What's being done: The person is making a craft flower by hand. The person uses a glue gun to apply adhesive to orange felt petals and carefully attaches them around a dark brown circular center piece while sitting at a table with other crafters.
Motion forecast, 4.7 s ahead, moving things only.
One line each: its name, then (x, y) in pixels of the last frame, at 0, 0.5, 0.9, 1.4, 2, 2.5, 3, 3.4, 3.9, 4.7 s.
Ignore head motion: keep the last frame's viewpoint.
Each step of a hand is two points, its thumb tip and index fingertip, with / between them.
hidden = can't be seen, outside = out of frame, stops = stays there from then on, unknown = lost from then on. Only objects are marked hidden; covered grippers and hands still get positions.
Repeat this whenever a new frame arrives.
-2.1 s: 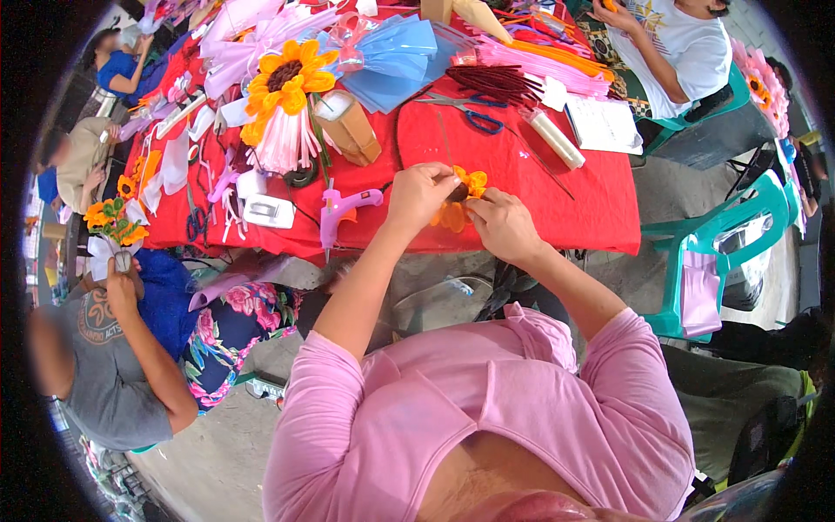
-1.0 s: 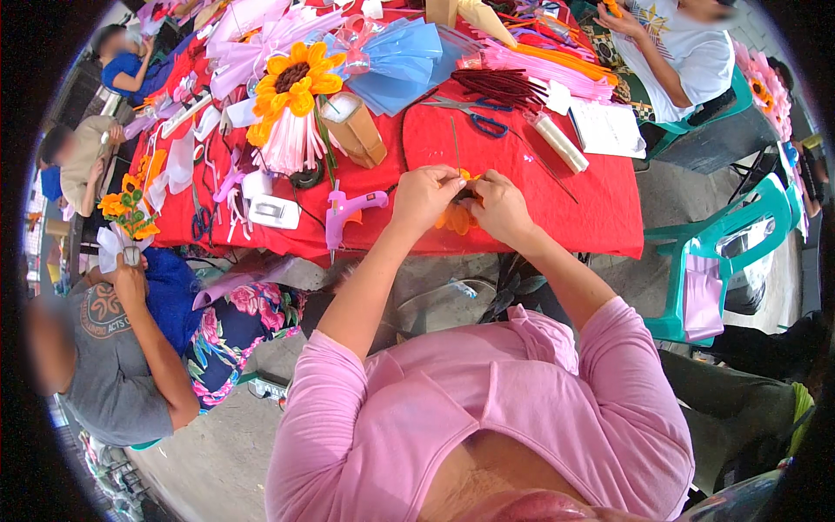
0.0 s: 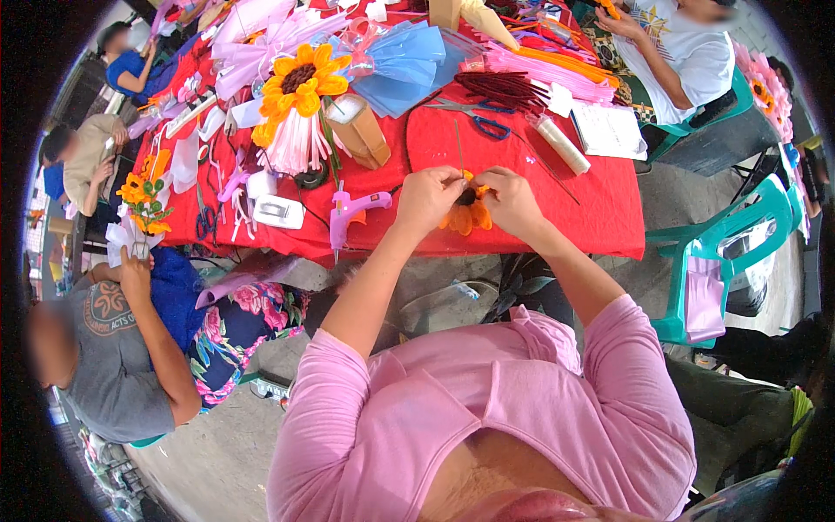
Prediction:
left hand: (465, 184)/(460, 180) (468, 185)/(460, 180) (462, 185)/(456, 180) (462, 188)/(455, 179) (447, 314)/(440, 310) (443, 308)/(441, 307) (448, 313)/(449, 309) (438, 228)/(452, 209) (448, 216)/(458, 203) (464, 258)/(463, 253)
right hand: (483, 193)/(478, 190) (479, 215)/(481, 194) (478, 221)/(479, 197) (461, 178)/(464, 167) (458, 174)/(463, 169) (476, 166)/(476, 160) (474, 164)/(473, 157) (461, 173)/(463, 168) (463, 174)/(463, 169) (474, 165)/(475, 158)

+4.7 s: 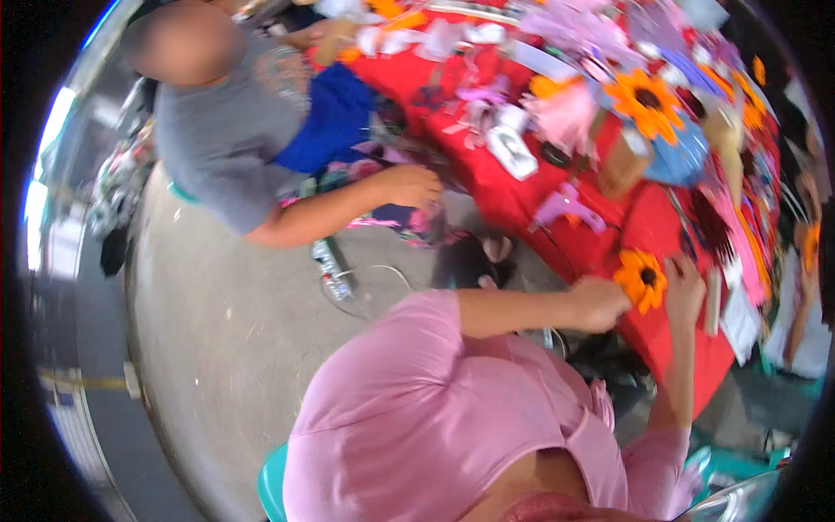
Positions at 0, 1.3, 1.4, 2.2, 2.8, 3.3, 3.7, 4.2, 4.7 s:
left hand: (608, 315)/(608, 310) (605, 321)/(608, 316) (584, 342)/(586, 337) (533, 333)/(533, 326) (534, 335)/(534, 325) stops

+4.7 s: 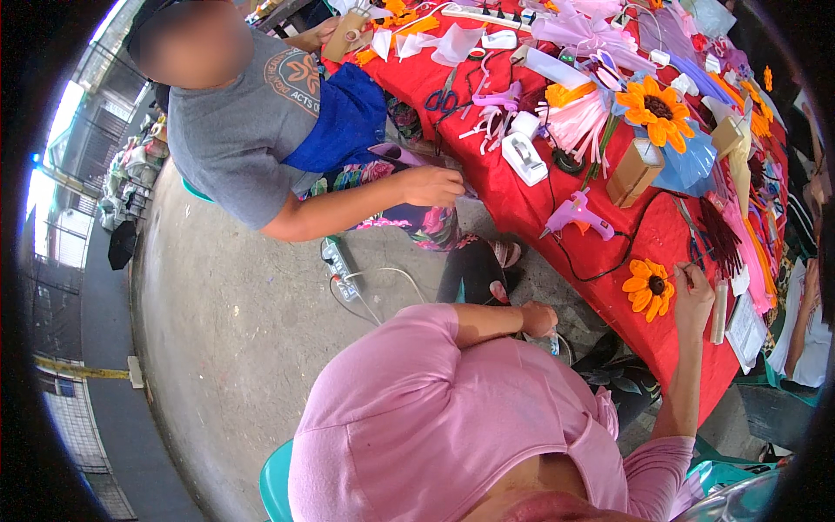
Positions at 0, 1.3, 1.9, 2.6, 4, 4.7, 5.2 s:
left hand: (550, 340)/(545, 329) (541, 331)/(540, 328) (544, 344)/(545, 338) (629, 322)/(636, 311) (576, 351)/(577, 348) (553, 340)/(553, 336) (565, 341)/(564, 334)

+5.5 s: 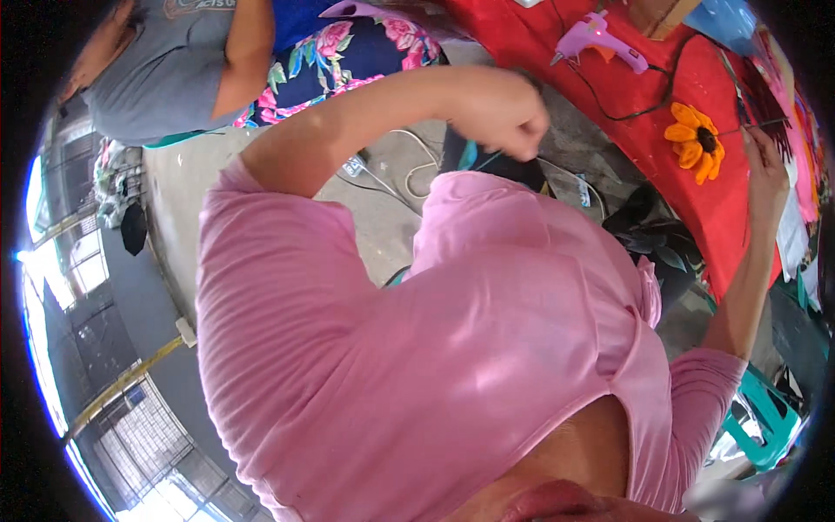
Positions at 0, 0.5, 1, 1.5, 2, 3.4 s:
orange craft flower with brown center and wire stem: (703, 140) (706, 140) (714, 144) (714, 144) (721, 146) (724, 146)
left hand: (518, 164)/(506, 155) (371, 295)/(368, 290) (378, 254)/(375, 251) (387, 254)/(385, 252) (455, 225)/(458, 215) (550, 214)/(554, 196)
right hand: (743, 133)/(744, 124) (737, 128)/(738, 120) (727, 121)/(726, 120) (729, 121)/(727, 119) (737, 123)/(735, 118) (728, 125)/(727, 117)

